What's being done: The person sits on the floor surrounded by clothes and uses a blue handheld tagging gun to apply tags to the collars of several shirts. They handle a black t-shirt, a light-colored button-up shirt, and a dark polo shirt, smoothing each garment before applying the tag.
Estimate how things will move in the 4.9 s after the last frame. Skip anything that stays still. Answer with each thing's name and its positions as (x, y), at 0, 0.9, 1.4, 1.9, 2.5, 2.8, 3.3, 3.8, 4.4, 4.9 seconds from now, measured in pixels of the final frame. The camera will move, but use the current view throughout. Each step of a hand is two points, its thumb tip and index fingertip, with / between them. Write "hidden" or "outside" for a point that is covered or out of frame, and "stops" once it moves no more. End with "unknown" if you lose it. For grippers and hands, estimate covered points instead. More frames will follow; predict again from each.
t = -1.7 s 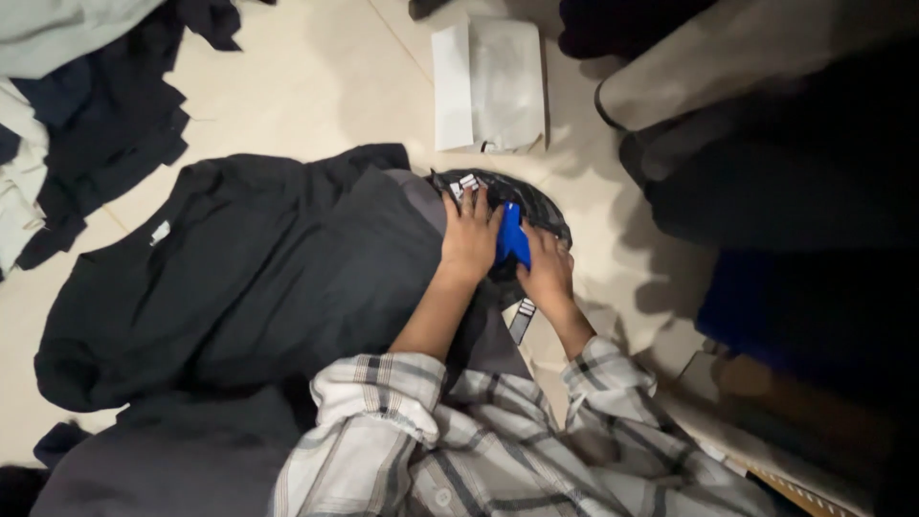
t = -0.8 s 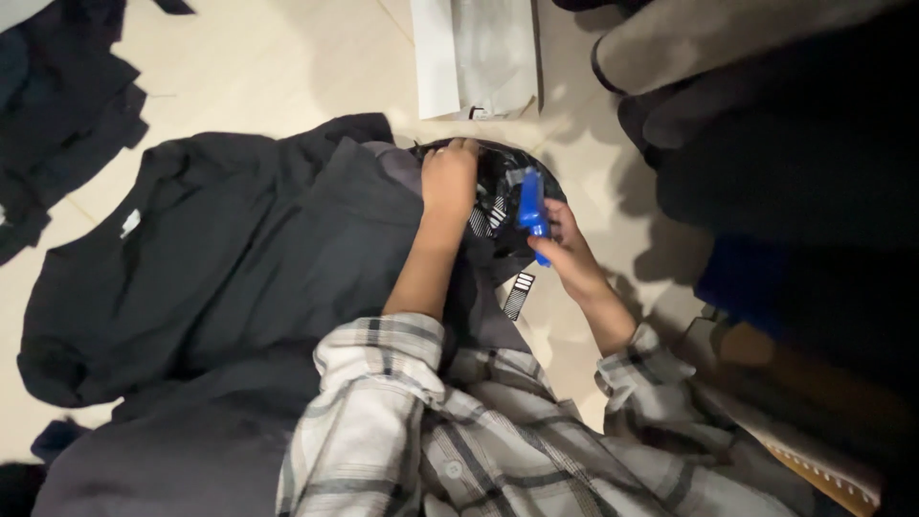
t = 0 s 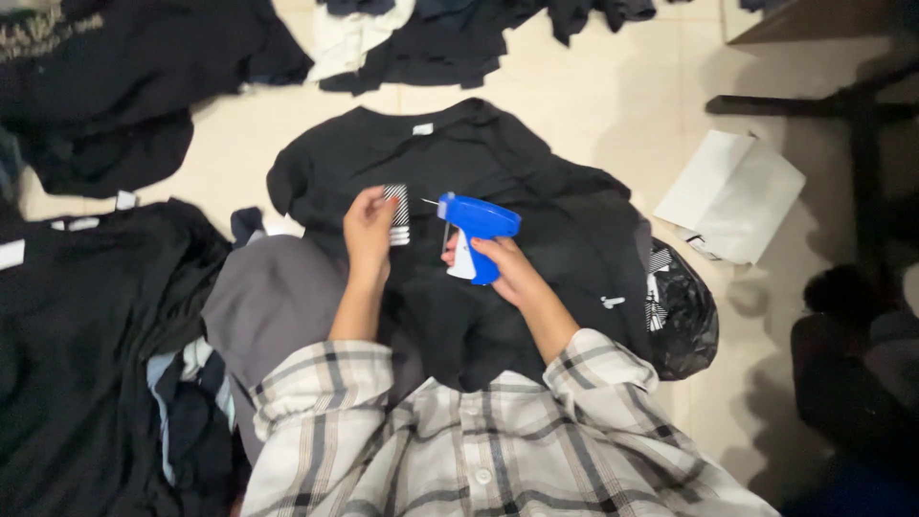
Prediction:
blue tagging gun: (475, 230) (462, 216) (455, 159) (465, 146) (460, 146) (459, 146) (457, 142) (457, 137) (451, 131) (452, 130)
plain black t-shirt: (459, 237) (459, 237) (459, 237) (455, 230) (457, 224) (456, 222) (454, 215) (454, 206) (449, 197) (444, 195)
black-and-white striped tag: (396, 214) (434, 210) (449, 172) (452, 162) (443, 161) (440, 160) (436, 158) (431, 154) stops
left hand: (394, 198)/(385, 186) (426, 203)/(431, 187) (407, 147)/(410, 140) (415, 138)/(412, 122) (415, 132)/(404, 111) (416, 135)/(398, 104) (424, 134)/(406, 81) (415, 133)/(353, 93) (423, 135)/(351, 96) (412, 135)/(366, 88)
right hand: (469, 240)/(457, 231) (454, 231)/(449, 220) (445, 170)/(448, 169) (448, 158)/(451, 161) (443, 158)/(443, 159) (441, 159)/(442, 159) (440, 157)/(441, 154) (441, 145)/(446, 145) (434, 144)/(435, 147) (437, 137)/(438, 153)

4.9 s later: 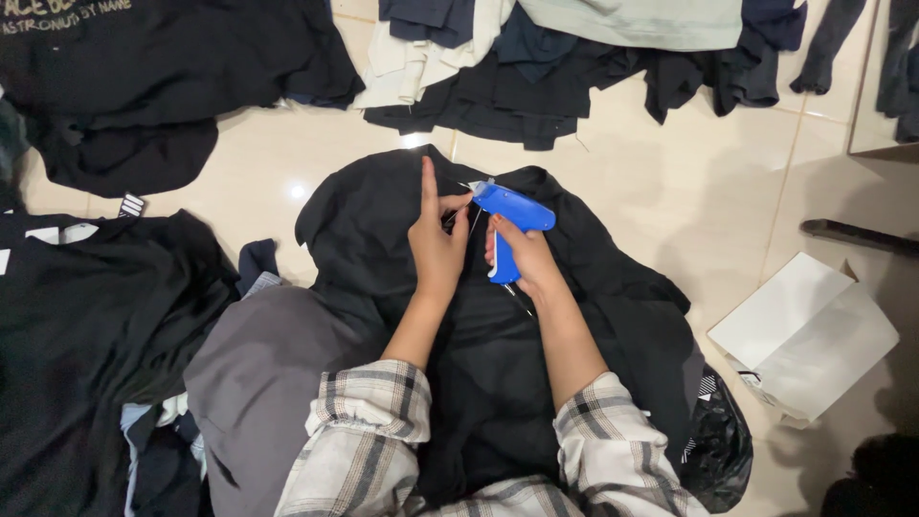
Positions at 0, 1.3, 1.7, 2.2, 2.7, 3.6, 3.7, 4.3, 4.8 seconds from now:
blue tagging gun: (510, 220) (535, 250) (794, 438) (686, 458) (716, 471) hidden hidden hidden hidden
plain black t-shirt: (485, 309) (508, 343) (508, 343) (508, 343) (477, 346) (457, 319) (450, 302) (268, 332) (18, 393)
black-and-white striped tag: (474, 223) (424, 200) outside stops
left hand: (462, 213)/(421, 159) (440, 229)/(420, 201) (673, 375)/(693, 364) (668, 419)/(682, 407) (351, 225)/(348, 211) (312, 196)/(310, 196) (282, 199)/(279, 196) outside outside
right hand: (490, 215)/(487, 230) (517, 255)/(513, 245) (739, 439)/(795, 406) (663, 472)/(699, 452) (610, 276)/(616, 253) (544, 226)/(554, 217) (543, 215)/(551, 207) (316, 201)/(318, 182) outside

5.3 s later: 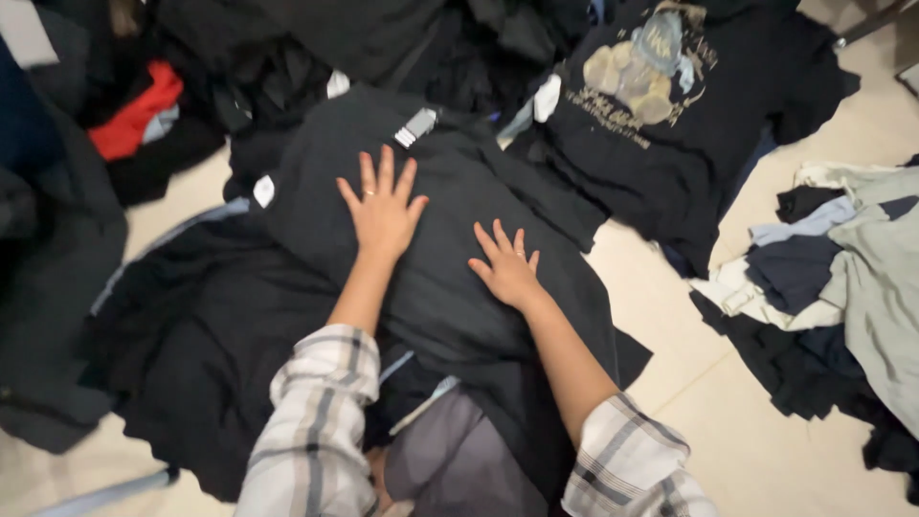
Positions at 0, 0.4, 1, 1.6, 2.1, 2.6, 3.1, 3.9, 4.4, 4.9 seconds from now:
plain black t-shirt: (438, 244) (429, 259) (443, 253) (390, 241) (329, 272) (358, 186) stops
left hand: (423, 198)/(412, 162) (498, 321)/(493, 286) (528, 432)/(533, 419) (145, 334)/(130, 315) outside (258, 358)/(229, 335) (384, 348)/(369, 319) (627, 480)/(645, 449) (624, 459)/(655, 429) (762, 370)/(801, 348)
right hand: (472, 261)/(476, 227) (564, 329)/(567, 285) (608, 435)/(615, 375) (442, 478)/(399, 443) (387, 431)/(355, 387) (432, 425)/(409, 395) (468, 391)/(456, 357) outside (730, 485)/(760, 458) (799, 446)/(838, 432)

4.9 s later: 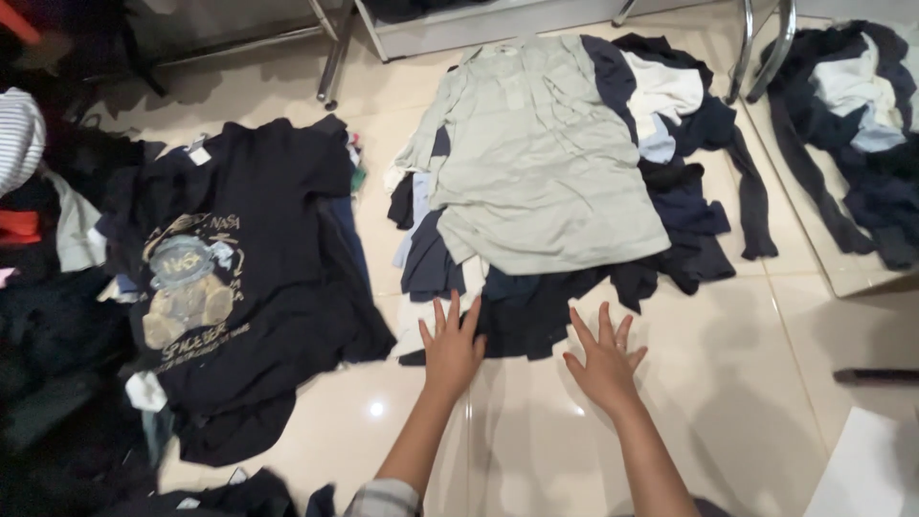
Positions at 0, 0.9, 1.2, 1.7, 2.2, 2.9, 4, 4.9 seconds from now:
pale green collared shirt: (543, 158) (531, 176) (527, 222) (513, 294) (520, 361) (547, 408) (540, 478) (542, 508)
left hand: (483, 340)/(478, 298) (493, 314)/(507, 282) (491, 423)/(525, 377) (428, 504)/(459, 454) outside outside/(493, 500) (494, 516)/outside outside/(478, 500)
right hand: (567, 354)/(573, 310) (565, 349)/(585, 292) (601, 358)/(575, 295) (615, 462)/(567, 421) outside outside/(573, 510) outside/(556, 507) outside/(556, 476)

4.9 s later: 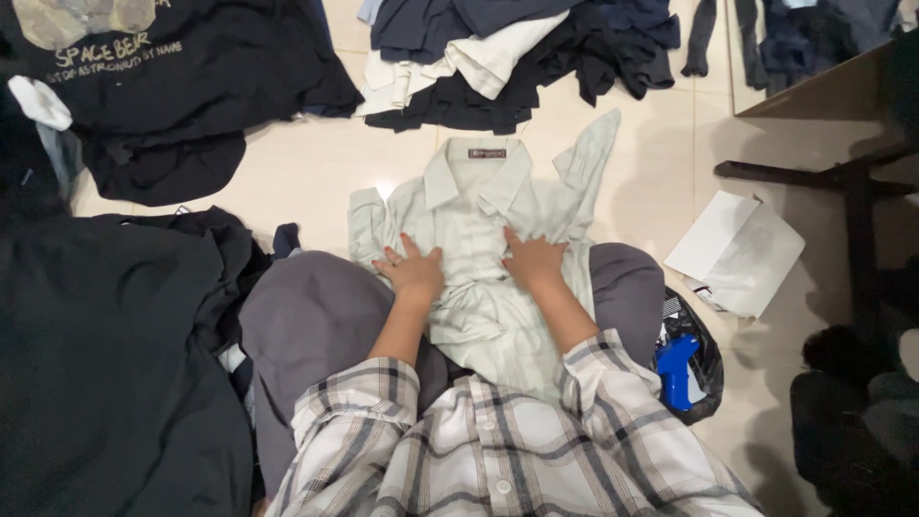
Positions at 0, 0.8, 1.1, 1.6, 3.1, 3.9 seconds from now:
left hand: (434, 271)/(437, 251) (458, 310)/(442, 284) (452, 329)/(465, 306) (365, 361)/(406, 336) (638, 334)/(670, 307) (648, 346)/(649, 335)
right hand: (505, 259)/(507, 233) (512, 262)/(505, 224) (556, 417)/(528, 344) (615, 366)/(576, 342) (668, 358)/(687, 325) (673, 389)/(693, 382)

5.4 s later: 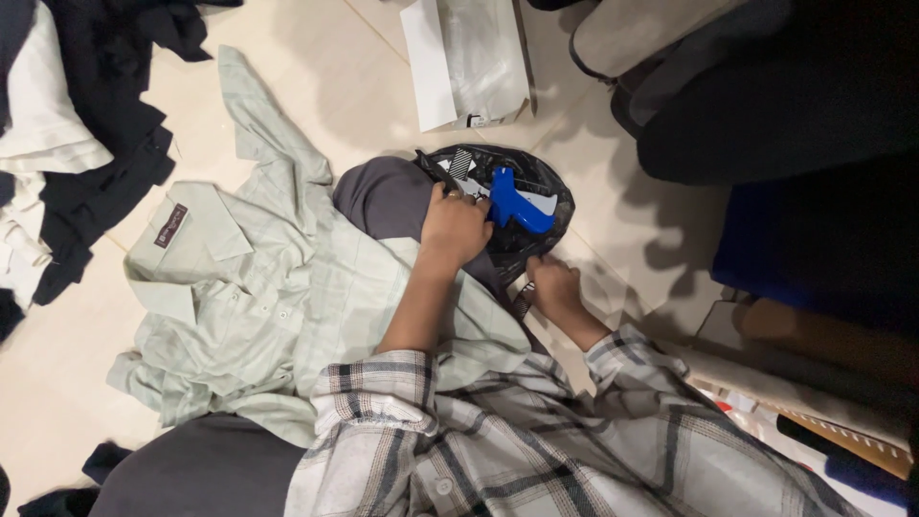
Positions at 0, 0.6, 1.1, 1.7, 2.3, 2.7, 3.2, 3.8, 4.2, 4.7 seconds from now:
blue tagging gun: (515, 204) (515, 204) (500, 204) (298, 281) (234, 320) (224, 342) (229, 340) (153, 351) (213, 234) (213, 218)
black-and-white striped tag: (523, 300) (497, 183) (385, 188) (157, 362) (99, 396) (110, 398) (107, 408) (81, 393) (124, 251) (128, 222)
left hand: (492, 224)/(483, 206) (485, 203)/(484, 187) (401, 204)/(398, 173) (206, 334)/(189, 331) (178, 335)/(154, 330) (193, 330)/(172, 322) (196, 336)/(177, 325) (186, 338)/(154, 305) (139, 261)/(122, 246) (188, 234)/(164, 226)
right hand: (526, 295)/(532, 273) (529, 176)/(528, 166) (507, 224)/(511, 179) (312, 288)/(294, 261) (252, 325)/(238, 292) (241, 342)/(230, 315) (244, 340)/(234, 319) (156, 376)/(161, 342) (207, 237)/(215, 246) (204, 223)/(215, 230)

